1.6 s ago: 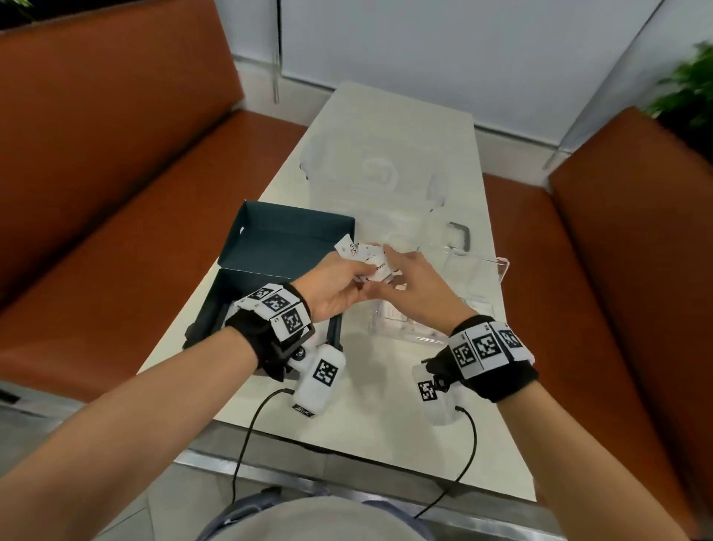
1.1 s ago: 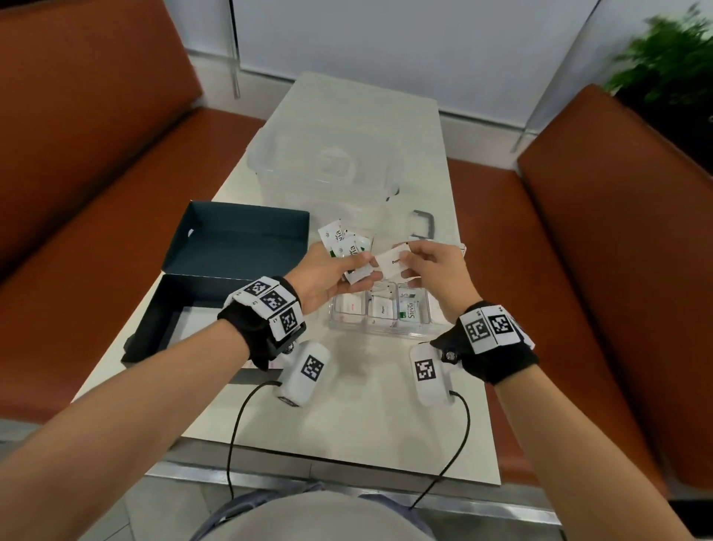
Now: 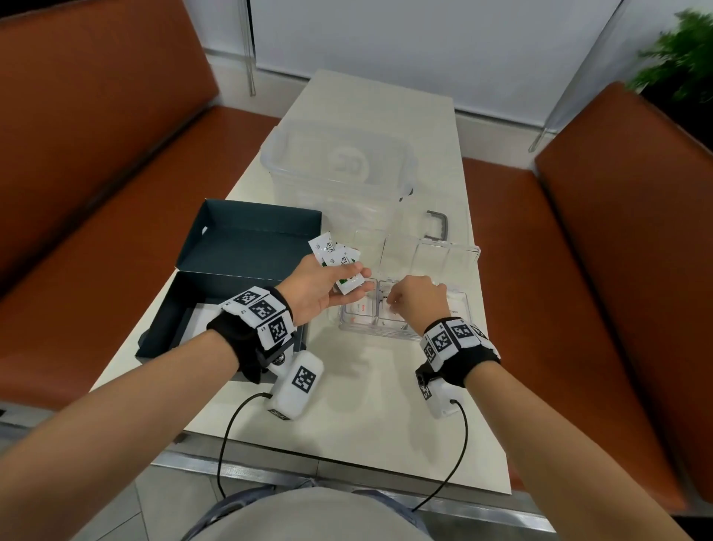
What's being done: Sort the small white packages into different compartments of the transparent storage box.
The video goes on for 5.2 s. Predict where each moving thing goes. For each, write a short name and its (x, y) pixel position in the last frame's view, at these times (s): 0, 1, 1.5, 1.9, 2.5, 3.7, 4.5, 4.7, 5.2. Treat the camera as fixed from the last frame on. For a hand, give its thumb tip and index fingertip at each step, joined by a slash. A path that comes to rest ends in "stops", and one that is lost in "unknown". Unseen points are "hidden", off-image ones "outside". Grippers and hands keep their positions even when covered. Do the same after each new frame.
bunch of white Stevia packets: (336, 259) (354, 253) (373, 262) (368, 264) (368, 261) (379, 274) (375, 274) (377, 273) (383, 278)
white and green Stevia packet: hidden (379, 269) (430, 284) (419, 310) (416, 309) (422, 310) hidden hidden hidden
white and green Stevia packet: hidden hidden hidden hidden hidden (424, 257) (419, 309) stops
left hand: (361, 264)/(359, 259) (382, 271)/(381, 252) (393, 268)/(391, 270) (386, 269)/(387, 268) (389, 265)/(389, 265) (394, 280)/(393, 272) (389, 277)/(385, 270) (391, 276)/(387, 269) (397, 283)/(392, 275)
right hand: (397, 300)/(389, 301) (375, 258)/(375, 249) (443, 273)/(436, 270) (425, 299)/(427, 295) (429, 315)/(418, 308) (439, 244)/(438, 242) (430, 303)/(428, 293) (429, 311)/(420, 304) (427, 274)/(422, 282)

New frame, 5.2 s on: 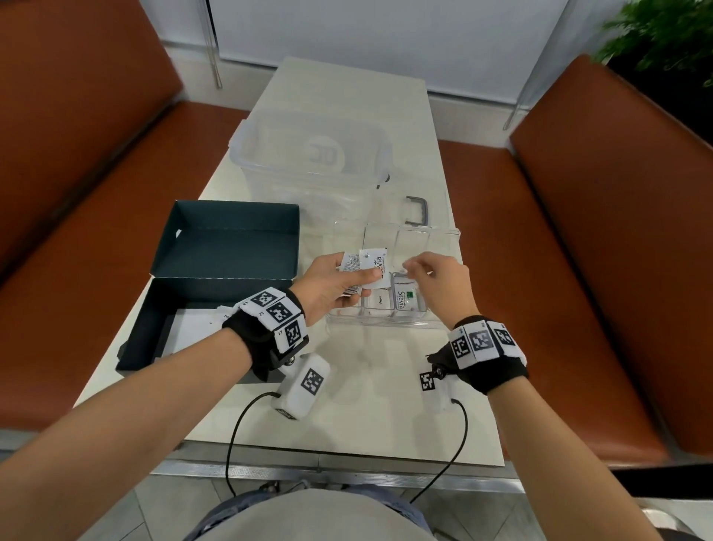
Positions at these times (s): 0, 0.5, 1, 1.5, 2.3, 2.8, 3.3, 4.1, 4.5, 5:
white and green Stevia packet: (375, 265) (412, 264) (404, 296) (402, 297) (408, 298) hidden hidden hidden hidden hidden
white and green Stevia packet: hidden hidden hidden hidden (416, 260) (406, 298) stops
left hand: (380, 272)/(374, 265) (387, 255)/(385, 266) (379, 259)/(381, 264) (375, 279)/(381, 265) (389, 278)/(398, 270) (373, 280)/(383, 275) (367, 284)/(378, 277) (245, 243)/(254, 239) (163, 299)/(154, 269) (157, 321)/(158, 265)
right hand: (409, 260)/(405, 268) (428, 253)/(426, 252) (412, 281)/(415, 281) (417, 290)/(406, 293) (430, 249)/(427, 243) (412, 281)/(410, 278) (409, 300)/(404, 291) (296, 244)/(287, 245) (221, 314)/(219, 309) (236, 364)/(226, 318)

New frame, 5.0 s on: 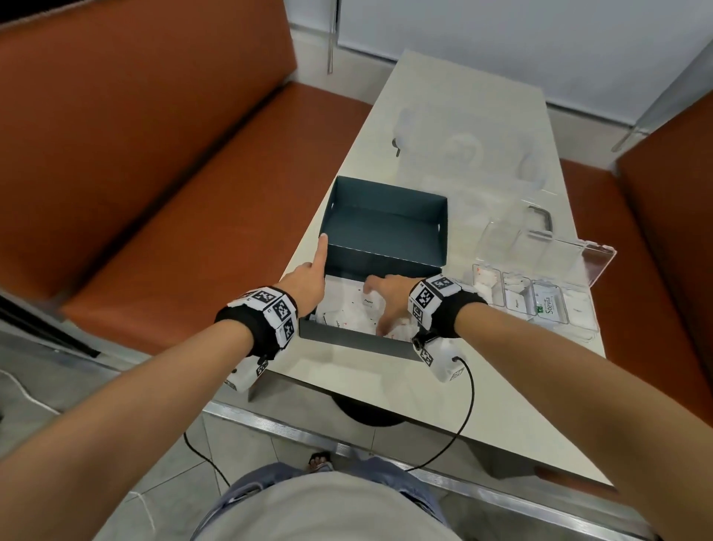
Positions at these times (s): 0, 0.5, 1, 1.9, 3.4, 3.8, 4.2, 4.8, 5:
bunch of small white packets: hidden hidden hidden hidden (522, 244) (497, 243) (502, 254) (508, 251) (507, 241)
small white packet with dark print: hidden hidden hidden hidden (563, 277) (531, 293) (523, 301) (535, 301) (535, 301)
left hand: (315, 282)/(324, 233) (312, 285)/(322, 233) (315, 288)/(324, 235) (319, 286)/(323, 234) (545, 266)/(541, 263) (517, 258)/(515, 262) (522, 257)/(522, 262) (516, 261)/(523, 257) (530, 256)/(523, 250)
right hand: (378, 336)/(365, 292) (363, 331)/(363, 323) (323, 321)/(324, 321) (327, 316)/(329, 318) (549, 257)/(545, 254) (537, 283)/(532, 281) (534, 290)/(521, 288) (544, 246)/(535, 249) (529, 252)/(532, 244)

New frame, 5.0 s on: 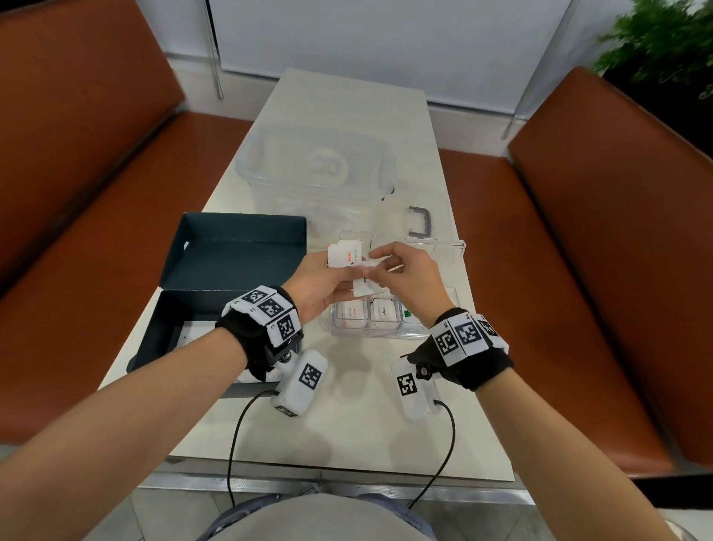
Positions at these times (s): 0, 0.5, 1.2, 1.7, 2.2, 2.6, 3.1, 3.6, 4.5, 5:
bunch of small white packets: (345, 255) (340, 264) (336, 267) (349, 272) (359, 279) (352, 277) (353, 299) (347, 307) stops
small white packet with dark print: (367, 278) (389, 295) (378, 310) stops
left hand: (367, 268)/(366, 261) (350, 263)/(358, 271) (346, 265)/(354, 271) (349, 289)/(362, 281) (360, 295)/(380, 288) (358, 291)/(372, 287) (319, 275)/(331, 274) (319, 277)/(329, 274) (201, 279)/(207, 268) (154, 363)/(188, 330)
right hand: (365, 264)/(371, 255) (400, 284)/(399, 281) (387, 314)/(378, 309) (391, 284)/(380, 287) (369, 268)/(366, 262) (356, 264)/(352, 263) (365, 282)/(357, 286) (358, 299)/(352, 292) (253, 306)/(246, 307) (244, 379)/(192, 370)

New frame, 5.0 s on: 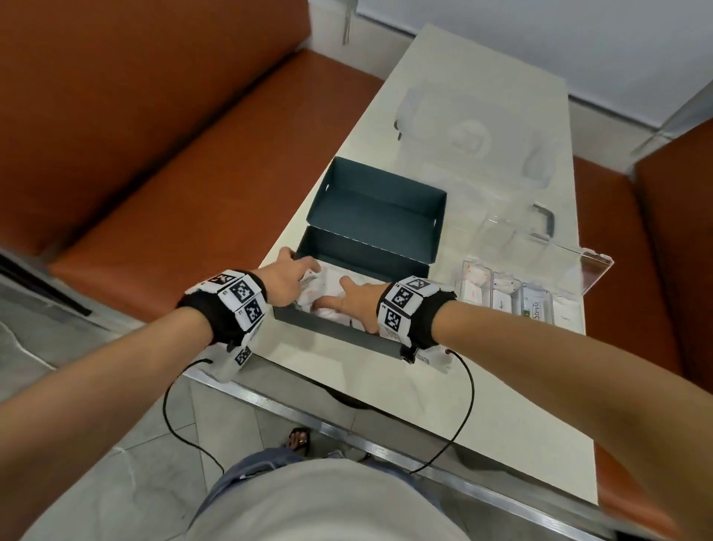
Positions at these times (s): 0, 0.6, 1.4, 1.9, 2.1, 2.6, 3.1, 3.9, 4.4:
bunch of small white packets: hidden hidden (401, 242) (482, 237) (501, 253) (483, 262) (471, 263) (486, 257) (486, 260)
left hand: (288, 287)/(317, 266) (292, 290)/(315, 267) (328, 217)/(338, 216) (497, 225)/(506, 234) (517, 246)/(525, 251) (493, 260)/(502, 255) (484, 260)/(489, 256) (503, 270)/(506, 251) (507, 270)/(504, 251)
right hand: (359, 326)/(314, 303) (360, 324)/(347, 322) (397, 239)/(405, 239) (483, 230)/(470, 234) (514, 246)/(519, 275) (526, 300)/(527, 294) (507, 303)/(510, 300) (525, 271)/(528, 265) (524, 271)/(525, 266)

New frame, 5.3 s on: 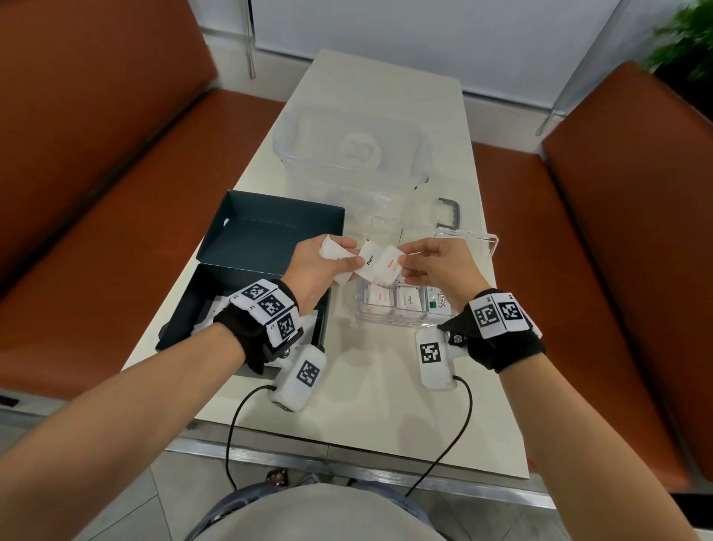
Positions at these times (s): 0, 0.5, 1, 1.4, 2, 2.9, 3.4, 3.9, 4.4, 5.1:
bunch of small white packets: (338, 258) (330, 254) (329, 256) (328, 255) (366, 260) (385, 267) (475, 274) (493, 271) (473, 299) (473, 303)
small white packet with red print: (388, 265) (400, 269) (379, 293) stops
small white packet with dark print: (369, 259) (363, 255) (362, 255) (362, 256) (415, 257) (411, 297) stops
left hand: (361, 263)/(355, 245) (354, 258)/(349, 242) (352, 260)/(346, 243) (352, 261)/(347, 244) (388, 256)/(383, 249) (390, 274)/(383, 253) (482, 304)/(475, 258) (494, 283)/(492, 267) (470, 260)/(469, 250) (430, 261)/(432, 250)
right hand: (402, 261)/(399, 254) (413, 261)/(410, 258) (385, 282)/(382, 280) (389, 287)/(385, 287) (430, 246)/(424, 242) (429, 265)/(426, 266) (489, 259)/(488, 257) (493, 276)/(496, 261) (483, 303)/(492, 295) (476, 286)/(470, 281)

